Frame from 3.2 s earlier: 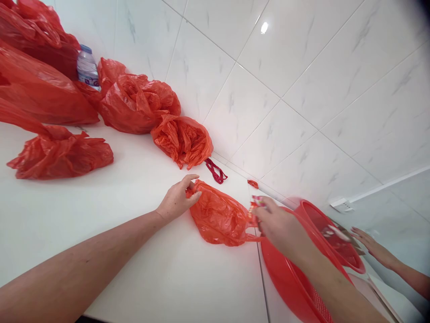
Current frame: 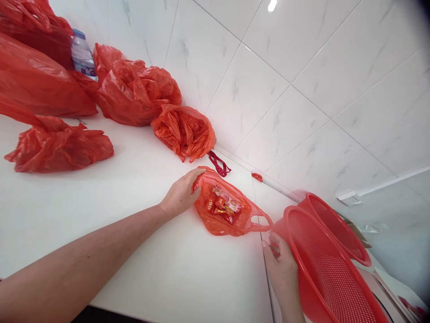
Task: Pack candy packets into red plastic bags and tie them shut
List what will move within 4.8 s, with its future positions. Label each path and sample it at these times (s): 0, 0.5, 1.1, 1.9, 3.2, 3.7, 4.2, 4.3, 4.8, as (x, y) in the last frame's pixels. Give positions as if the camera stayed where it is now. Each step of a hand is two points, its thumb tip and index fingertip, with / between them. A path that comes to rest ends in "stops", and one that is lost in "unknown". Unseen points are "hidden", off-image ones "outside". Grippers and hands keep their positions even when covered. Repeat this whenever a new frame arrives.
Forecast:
red plastic bag: (224, 207) (225, 207) (230, 213) (232, 216) (246, 214) (238, 212) (225, 215) stops
left hand: (198, 187)/(205, 171) (199, 188)/(207, 172) (196, 186)/(205, 169) (198, 188)/(209, 172) (231, 178)/(231, 179) (223, 174)/(214, 179) (224, 192)/(224, 184) (226, 194)/(229, 180) (224, 194)/(229, 195)
right hand: (264, 243)/(268, 235) (259, 216)/(258, 221) (267, 229)/(266, 232) (262, 243)/(264, 245) (274, 200)/(266, 195) (254, 184)/(246, 187) (225, 191)/(223, 189) (228, 189)/(227, 189) (243, 191)/(235, 192)

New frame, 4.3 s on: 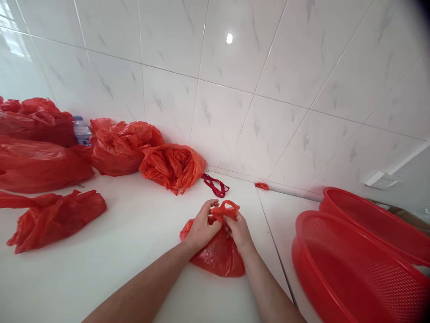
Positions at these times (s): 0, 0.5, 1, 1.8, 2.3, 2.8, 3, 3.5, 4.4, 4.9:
red plastic bag: (217, 250) (218, 249) (221, 247) (235, 230) (224, 241) (136, 207) (91, 234) stops
red plastic bag: hidden hidden hidden hidden hidden hidden hidden hidden (183, 151) (234, 219)
left hand: (219, 221)/(220, 204) (218, 221)/(224, 221) (216, 217)/(217, 221) (210, 213)/(212, 217) (226, 241)/(226, 214) (121, 205)/(126, 192) (109, 199)/(91, 179) (167, 175)/(175, 170) (177, 158)/(176, 161) (205, 228)/(212, 234)
right hand: (222, 214)/(222, 214) (238, 212)/(230, 215) (228, 223)/(228, 213) (260, 219)/(258, 213) (230, 227)/(227, 223) (232, 218)/(231, 216) (231, 219)/(229, 217) (232, 218)/(228, 219) (232, 214)/(230, 220) (242, 215)/(239, 213)

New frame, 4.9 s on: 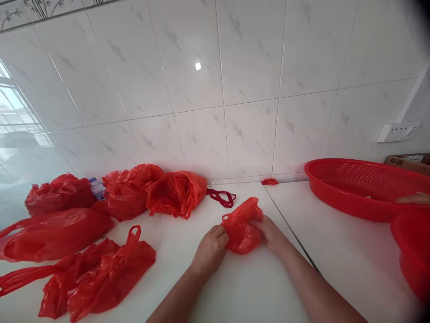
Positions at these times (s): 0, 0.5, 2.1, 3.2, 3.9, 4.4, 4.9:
red plastic bag: (242, 227) (232, 230) (218, 221) (233, 240) (225, 243) (221, 244) (232, 253)
left hand: (217, 244)/(225, 249) (223, 239)/(212, 214) (206, 237)/(205, 221) (218, 249)/(216, 236) unknown
right hand: (248, 220)/(246, 220) (246, 227)/(241, 223) (234, 231)/(224, 217) unknown

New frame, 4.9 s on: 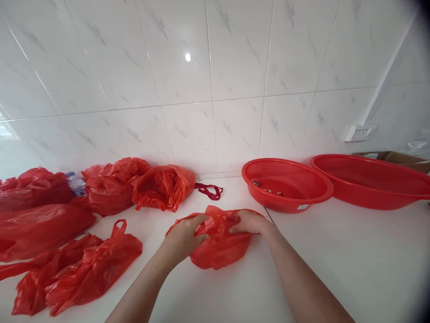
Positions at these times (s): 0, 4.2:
red plastic bag: (218, 239) (216, 228)
left hand: (201, 234)/(206, 217) (217, 249)/(224, 245)

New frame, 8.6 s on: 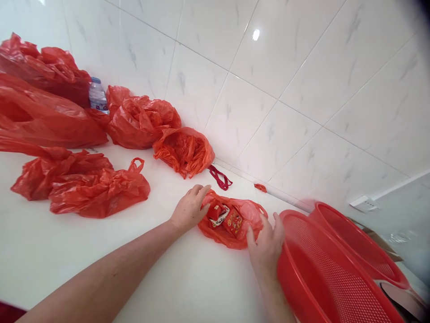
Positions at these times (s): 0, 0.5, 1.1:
red plastic bag: (230, 222) (240, 215) (244, 224)
bunch of candy packets: (226, 218) (228, 210) hidden
left hand: (207, 203)/(211, 188) (213, 176)/(210, 166) (199, 170)/(197, 153)

